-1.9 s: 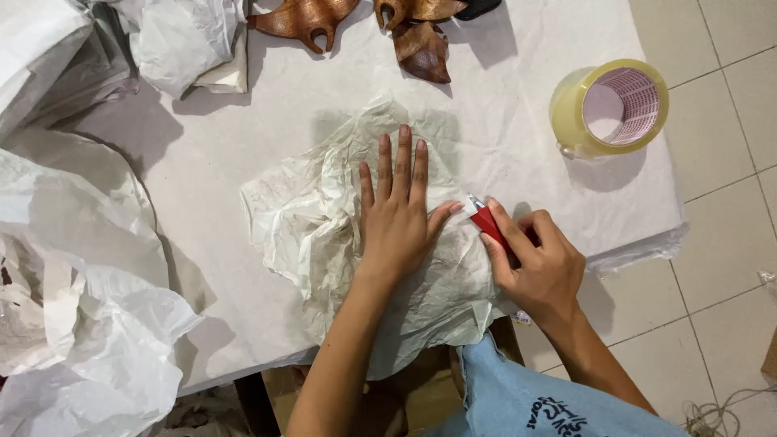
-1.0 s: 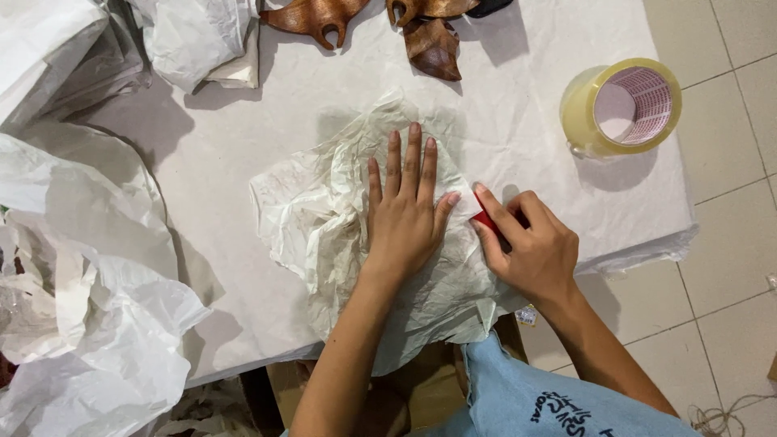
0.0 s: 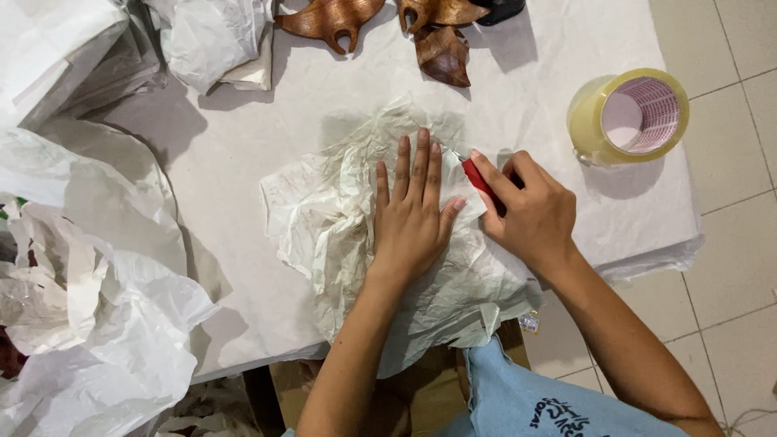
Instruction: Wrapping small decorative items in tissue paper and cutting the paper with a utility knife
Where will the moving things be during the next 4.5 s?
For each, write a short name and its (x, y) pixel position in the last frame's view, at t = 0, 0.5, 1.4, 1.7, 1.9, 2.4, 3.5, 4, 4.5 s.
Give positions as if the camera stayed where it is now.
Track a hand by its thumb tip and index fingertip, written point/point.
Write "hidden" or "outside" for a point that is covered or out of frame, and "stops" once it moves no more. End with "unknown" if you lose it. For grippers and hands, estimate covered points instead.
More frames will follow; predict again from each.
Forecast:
red utility knife: (477, 181) (472, 173) (484, 177) (463, 204) (446, 163) (466, 113) (742, 120) outside (599, 29)
large crumpled tissue paper sheet: (398, 243) (399, 242) (401, 243) (399, 244) (399, 243) (405, 238) (571, 157) (612, 94) (590, 103)
small piece of white tissue paper: hidden hidden hidden hidden hidden hidden (295, 200) (317, 188) (310, 188)
left hand: (467, 199)/(437, 145) (465, 201)/(436, 144) (416, 174)/(422, 137) (397, 170)/(399, 133) (414, 175)/(419, 134) (433, 187)/(439, 141) (168, 223)/(235, 162) (266, 193)/(247, 163) (248, 190)/(241, 163)
right hand: (478, 189)/(473, 158) (471, 179)/(468, 151) (482, 190)/(489, 147) (462, 213)/(465, 181) (456, 185)/(451, 151) (465, 131)/(476, 96) (670, 142)/(721, 77) (756, 38)/outside (590, 42)/(604, 20)

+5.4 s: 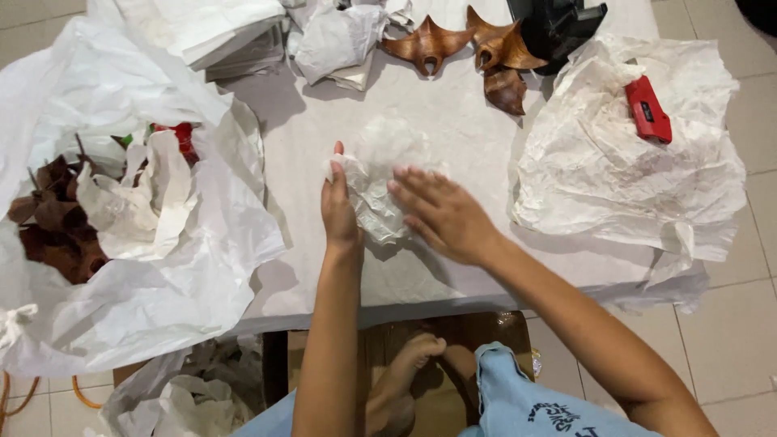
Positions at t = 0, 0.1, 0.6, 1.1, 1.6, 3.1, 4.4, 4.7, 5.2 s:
small piece of white tissue paper: (386, 180) (387, 182) (396, 180) (403, 176) (399, 181) (393, 171) (398, 161) (396, 161) (398, 152)
small dark wooden manta ray: (505, 91) (505, 91) (505, 91) (505, 91) (505, 91) (485, 134) (397, 182) stops
left hand: (333, 166)/(337, 143) (334, 167)/(341, 145) (333, 166)/(354, 150) (350, 170)/(349, 149) (396, 218)/(411, 180) (414, 244)/(415, 199) (409, 241)/(415, 233) (403, 226)/(403, 225) (396, 208)/(388, 198)
right hand: (402, 220)/(384, 186) (407, 223)/(394, 189) (414, 209)/(410, 173) (424, 200)/(425, 167) (422, 204)/(414, 172) (470, 154)/(460, 145) (410, 195)/(399, 196) (414, 219)/(399, 195) (418, 191)/(418, 195)

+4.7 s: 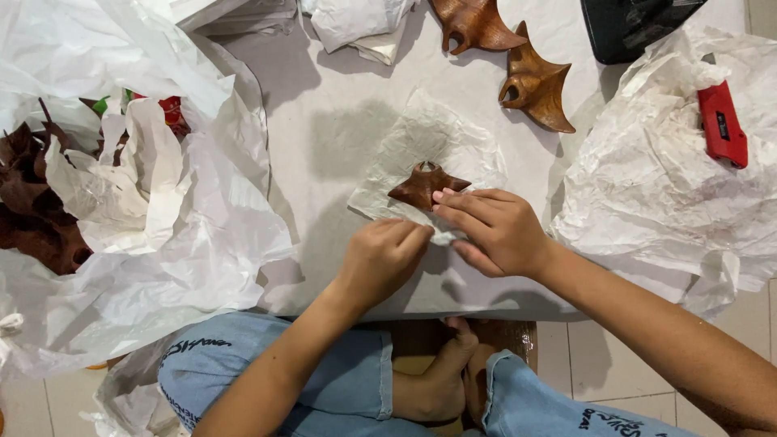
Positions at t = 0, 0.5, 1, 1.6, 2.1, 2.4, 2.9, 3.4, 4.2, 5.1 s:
small piece of white tissue paper: (427, 164) (431, 155) (434, 152) (433, 149) (427, 153) (423, 152) (431, 151) (438, 151) (422, 149) (416, 164)
small dark wooden manta ray: (427, 188) (429, 184) (419, 166) hidden hidden hidden hidden hidden hidden hidden
left hand: (427, 236)/(426, 234) (422, 219)/(415, 208) (413, 187)/(408, 192) (407, 179)/(396, 187) (413, 183)/(398, 172) (396, 177)/(376, 169) (450, 218)/(438, 166) (455, 220)/(454, 176) (453, 220)/(441, 178) (389, 210)/(393, 211)
right hand: (448, 243)/(430, 208) (451, 204)/(449, 206) (445, 177)/(455, 183) (429, 160)/(454, 171) (443, 152)/(464, 163) (445, 152)/(464, 165) (474, 139)/(494, 139) (477, 174)/(490, 158) (452, 183)/(447, 175) (446, 199)/(427, 180)

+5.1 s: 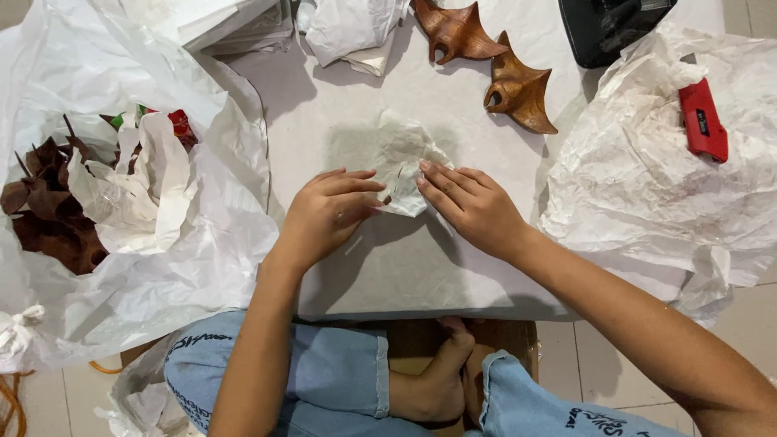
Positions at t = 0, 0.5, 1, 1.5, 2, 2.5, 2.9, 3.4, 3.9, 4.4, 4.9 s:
small piece of white tissue paper: (403, 165) (402, 182) (402, 183) (407, 188) (422, 196) (424, 199) (427, 197) (430, 195) (419, 203) stops
left hand: (379, 209)/(382, 210) (408, 205)/(395, 195) (408, 205)/(323, 138) (416, 206)/(406, 154) (409, 206)/(411, 163) (401, 208)/(419, 198) (429, 241)/(436, 191) (416, 215)/(433, 193) (409, 198)/(424, 190) (422, 222)/(428, 200) (422, 213)/(428, 196)
right hand: (433, 198)/(414, 180) (411, 242)/(403, 202) (419, 225)/(398, 214) (419, 227)/(400, 214) (430, 212)/(425, 199) (426, 219)/(422, 206) (429, 214)/(436, 211) (427, 215)/(428, 202) (423, 208)/(422, 201) (431, 203)/(427, 200) (426, 215)/(424, 202)

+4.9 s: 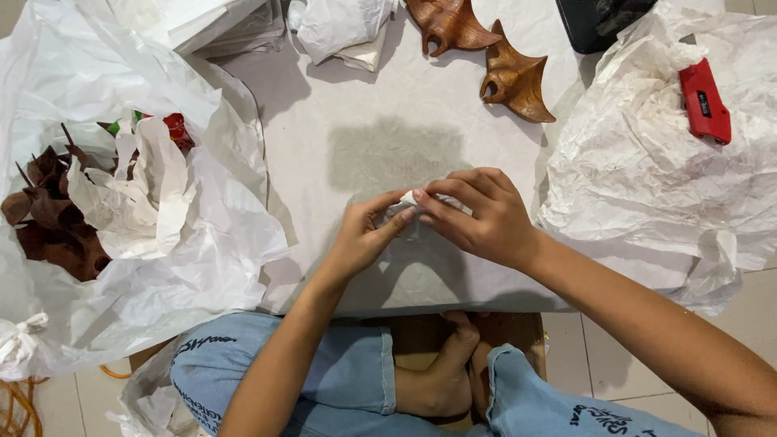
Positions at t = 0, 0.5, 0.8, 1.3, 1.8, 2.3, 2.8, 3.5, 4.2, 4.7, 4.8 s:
small piece of white tissue paper: (412, 203) (418, 195) (423, 178) (433, 182) (443, 175) (440, 175) (439, 176) (432, 170) (426, 175) (425, 184) (425, 184)
left hand: (418, 208)/(423, 191) (412, 198)/(424, 192) (403, 195)/(405, 174) (411, 209)/(427, 193) (422, 212)/(437, 195) (426, 212)/(437, 194) (424, 214)/(435, 195) (424, 208)/(432, 189) (424, 212)/(424, 182) (414, 208)/(424, 179) (411, 208)/(425, 182)
right hand: (421, 210)/(419, 197) (423, 209)/(412, 200) (440, 201)/(424, 186) outside outside outside (637, 0)/(645, 16) (576, 62)/(573, 74) (431, 204)/(449, 184) (431, 199)/(436, 177) (433, 197)/(438, 178)

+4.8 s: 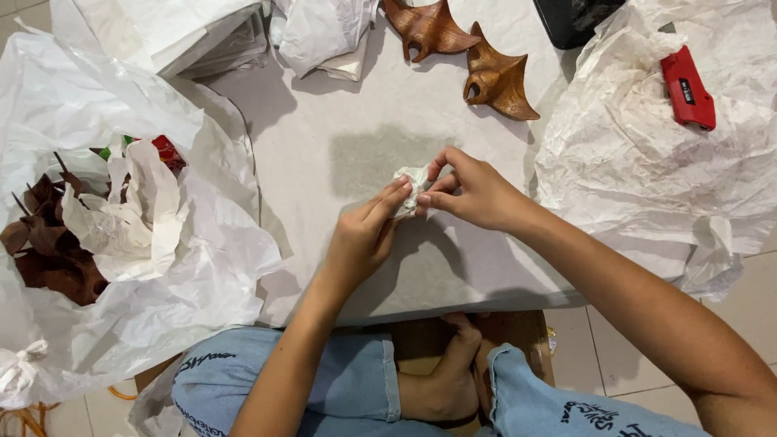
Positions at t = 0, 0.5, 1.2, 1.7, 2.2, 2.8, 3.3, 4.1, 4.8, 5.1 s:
red utility knife: (688, 87) (688, 87) (688, 87) (688, 87) (688, 87) (697, 82) outside (617, 124) (595, 145) (617, 139)
large crumpled tissue paper sheet: (659, 131) (659, 131) (659, 131) (659, 131) (659, 131) (659, 131) (676, 149) (476, 223) (434, 203) (448, 201)
small piece of white tissue paper: (410, 189) (399, 189) (359, 134) outside (325, 0) stops
left hand: (402, 213)/(413, 186) (397, 202)/(400, 177) (352, 172)/(350, 146) (339, 29)/outside (323, 12)/(325, 12) (304, 30)/outside (579, 185)/(549, 186) (369, 243)/(343, 217) (388, 229)/(355, 189) (428, 230)/(441, 187)
right hand: (423, 201)/(427, 182) (407, 185)/(420, 172) (409, 180)/(424, 151) (425, 173)/(431, 154) (649, 71)/(650, 46) (681, 98)/(710, 64) outside (593, 158)/(606, 144) (577, 172)/(591, 158) (580, 174)/(594, 158)

